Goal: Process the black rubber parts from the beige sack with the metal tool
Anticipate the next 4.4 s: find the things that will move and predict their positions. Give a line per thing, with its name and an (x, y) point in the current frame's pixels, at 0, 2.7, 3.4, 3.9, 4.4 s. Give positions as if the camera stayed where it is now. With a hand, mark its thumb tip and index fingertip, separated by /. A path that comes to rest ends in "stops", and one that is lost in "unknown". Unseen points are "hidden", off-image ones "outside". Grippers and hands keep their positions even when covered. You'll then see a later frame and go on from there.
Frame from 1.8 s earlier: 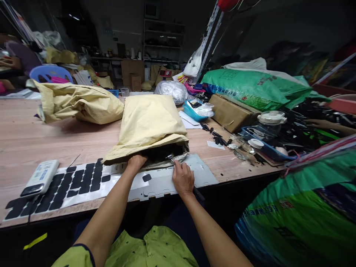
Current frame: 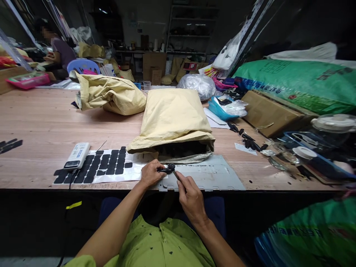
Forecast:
small metal hammer: (177, 176) (208, 164) (207, 163) (207, 162) (219, 162)
open beige sack: hidden hidden (181, 213) (176, 214) (171, 215)
right hand: (179, 182)/(175, 171) (208, 168)/(208, 161) (208, 167)/(207, 161) (207, 167)/(208, 161) (219, 166)/(219, 159)

